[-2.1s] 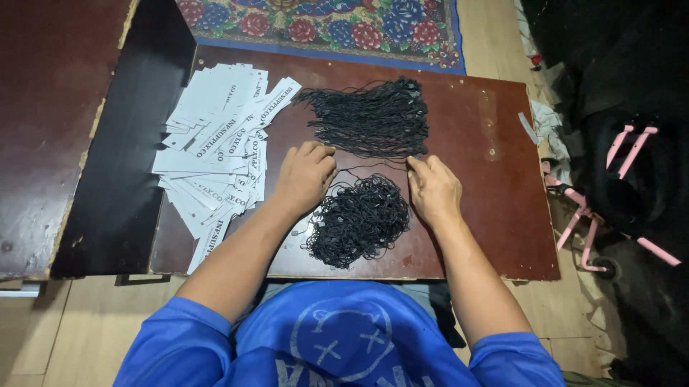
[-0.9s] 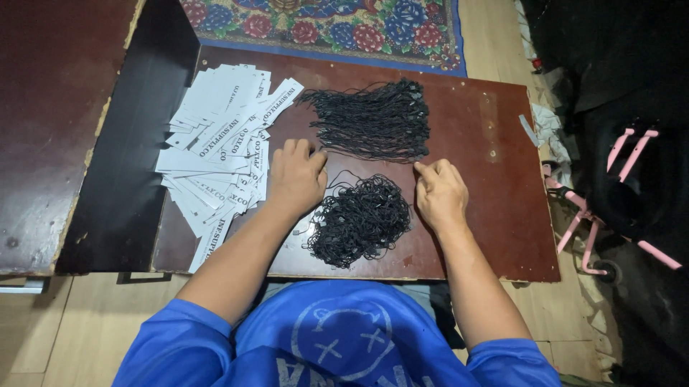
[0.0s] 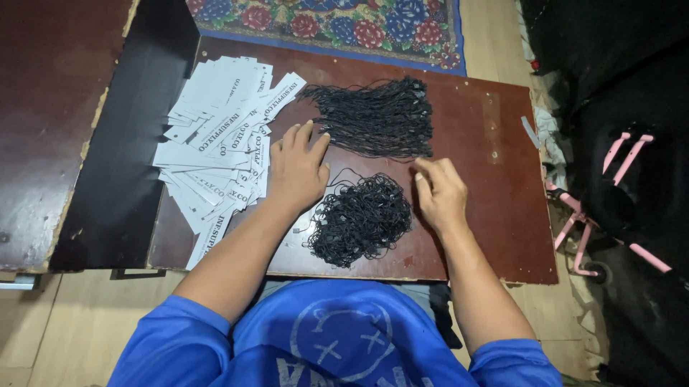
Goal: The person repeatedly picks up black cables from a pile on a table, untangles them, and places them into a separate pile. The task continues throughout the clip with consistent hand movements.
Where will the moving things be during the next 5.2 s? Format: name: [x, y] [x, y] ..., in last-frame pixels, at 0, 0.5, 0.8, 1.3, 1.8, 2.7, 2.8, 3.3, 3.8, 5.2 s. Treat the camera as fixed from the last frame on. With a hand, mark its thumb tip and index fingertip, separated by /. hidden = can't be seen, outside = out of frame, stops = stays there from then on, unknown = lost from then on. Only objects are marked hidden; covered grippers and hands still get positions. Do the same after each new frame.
thin black cable: hidden hidden hidden [391, 184] [395, 189] [410, 188] [410, 170] [403, 173] [394, 166] [369, 164]
left hand: [323, 164]/[327, 137] [333, 163]/[337, 153] [384, 206]/[389, 173] [376, 190]/[380, 169] [393, 195]/[396, 201] [402, 207]/[410, 202] [388, 185]/[395, 184] [366, 185]/[359, 183] [373, 173]/[372, 174] [316, 160]/[318, 165]
right hand: [418, 174]/[414, 162] [396, 182]/[396, 184] [390, 191]/[391, 184] [402, 189]/[403, 188] [404, 194]/[400, 188] [425, 168]/[421, 163] [441, 155]/[434, 154] [454, 155]/[448, 153] [437, 167]/[432, 167] [424, 177]/[418, 171]

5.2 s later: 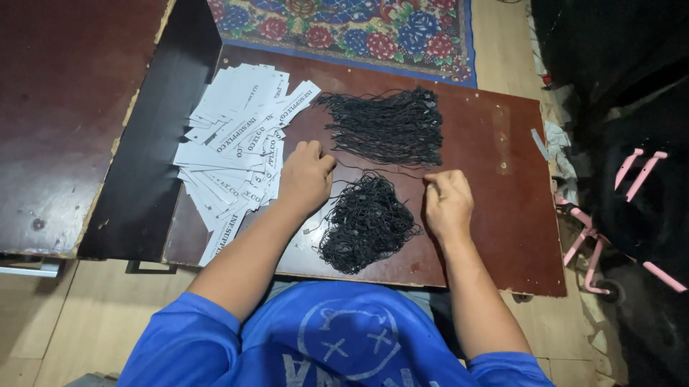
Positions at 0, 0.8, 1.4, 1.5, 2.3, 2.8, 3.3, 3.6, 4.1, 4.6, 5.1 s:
thin black cable: hidden hidden hidden hidden [396, 193] [409, 165] [391, 167] [389, 185] [383, 165] [379, 174] [380, 174]
left hand: [327, 165]/[329, 170] [334, 168]/[338, 160] [338, 169]/[338, 154] [338, 169]/[339, 153] [354, 174]/[362, 161] [375, 174]/[379, 178] [364, 177]/[367, 168] [368, 185]/[367, 186] [345, 159]/[340, 158] [329, 169]/[336, 155] [333, 174]/[328, 179]
right hand: [433, 185]/[426, 179] [427, 186]/[424, 177] [426, 186]/[425, 174] [426, 185]/[425, 173] [410, 187]/[410, 189] [454, 162]/[451, 156] [418, 182]/[413, 177] [422, 182]/[417, 177] [427, 180]/[422, 175] [429, 181]/[425, 175] [432, 189]/[427, 187]

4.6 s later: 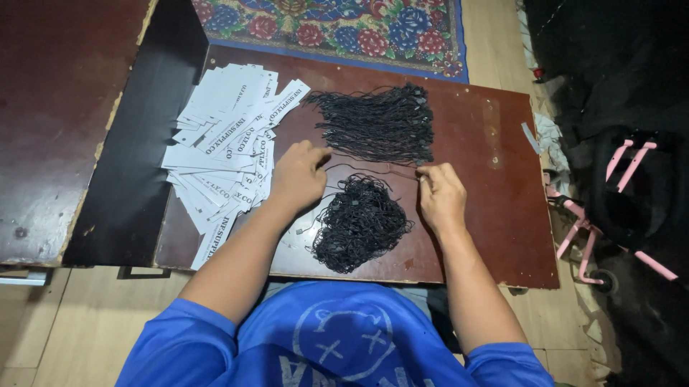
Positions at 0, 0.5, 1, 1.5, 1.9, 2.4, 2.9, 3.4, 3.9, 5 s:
thin black cable: hidden hidden hidden hidden hidden [364, 193] [395, 180] [378, 165] stops
left hand: [322, 168]/[329, 154] [326, 173]/[322, 178] [328, 168]/[328, 157] [333, 169]/[329, 168] [359, 207]/[355, 201] [365, 190]/[360, 195] [388, 204]/[389, 206] [336, 159]/[333, 161] [325, 160]/[326, 157] [333, 169]/[328, 171]
right hand: [423, 178]/[418, 172] [426, 186]/[420, 184] [430, 182]/[423, 174] [429, 181]/[426, 169] [428, 181]/[425, 170] [365, 196]/[359, 181] [409, 155]/[402, 147] [427, 170]/[428, 164] [435, 182]/[428, 169] [428, 183]/[420, 176]

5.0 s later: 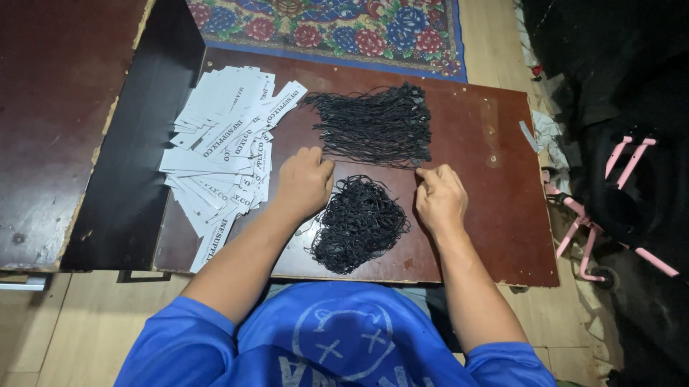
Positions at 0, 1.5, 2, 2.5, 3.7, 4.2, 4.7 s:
thin black cable: hidden hidden [362, 201] [379, 192] [384, 169] [406, 191] [383, 183]
left hand: [330, 169]/[326, 172] [357, 205]/[356, 198] [359, 202]/[355, 200] [357, 202]/[361, 195] [347, 169]/[349, 176] [400, 220]/[402, 214] [348, 171]/[347, 176]
right hand: [426, 182]/[418, 175] [369, 207]/[369, 207] [366, 207]/[366, 201] [392, 185]/[391, 187] [432, 171]/[428, 173] [421, 161]/[417, 160] [424, 176]/[422, 176]

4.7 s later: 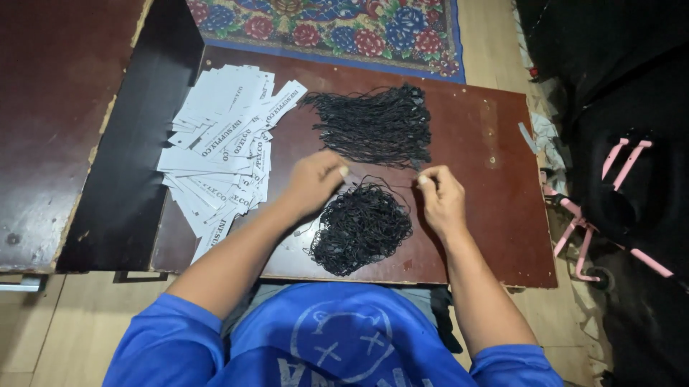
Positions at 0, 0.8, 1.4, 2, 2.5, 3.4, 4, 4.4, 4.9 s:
thin black cable: [382, 184] [375, 168] [375, 173] [376, 178] [377, 178] [374, 167] [374, 168] hidden hidden
left hand: [347, 171]/[347, 177] [332, 166]/[322, 169] [327, 168]/[324, 168] [332, 168]/[330, 171] [331, 168]/[329, 170] [325, 166]/[323, 164] [335, 169]/[337, 156] [352, 183]/[341, 156] [351, 182]/[340, 155]
right hand: [423, 177]/[421, 177] [422, 181]/[425, 181] [422, 185]/[423, 183] [428, 191]/[421, 189] [439, 188]/[429, 183] [430, 188]/[424, 181] [423, 184]/[423, 176] [405, 186]/[416, 174] [408, 183]/[418, 169]

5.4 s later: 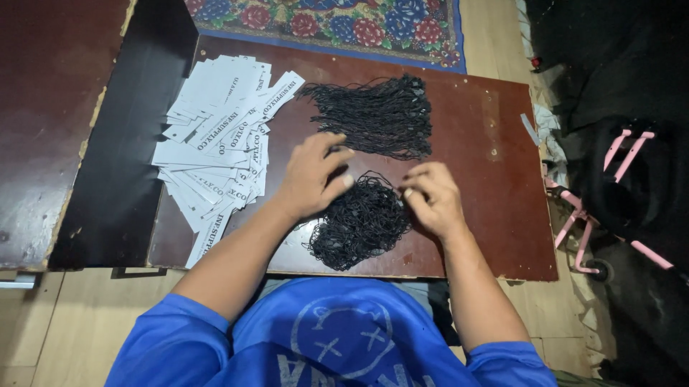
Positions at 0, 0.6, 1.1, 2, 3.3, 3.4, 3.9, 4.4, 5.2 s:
thin black cable: hidden [388, 176] [388, 174] [391, 169] [376, 167] [376, 167] [377, 164] [375, 165] [374, 155]
left hand: [354, 178]/[355, 152] [363, 202]/[368, 174] [381, 206]/[384, 163] [373, 174]/[374, 179] [330, 158]/[326, 157] [331, 161]/[326, 159] [313, 157]/[316, 156] [321, 160]/[320, 166] [322, 160]/[326, 149]
right hand: [405, 190]/[401, 186] [423, 176]/[420, 174] [397, 189]/[394, 186] [423, 169]/[421, 168] [426, 171]/[427, 171] [424, 172]/[426, 171] [438, 176]/[435, 169] [431, 180]/[423, 173] [422, 177]/[418, 171]

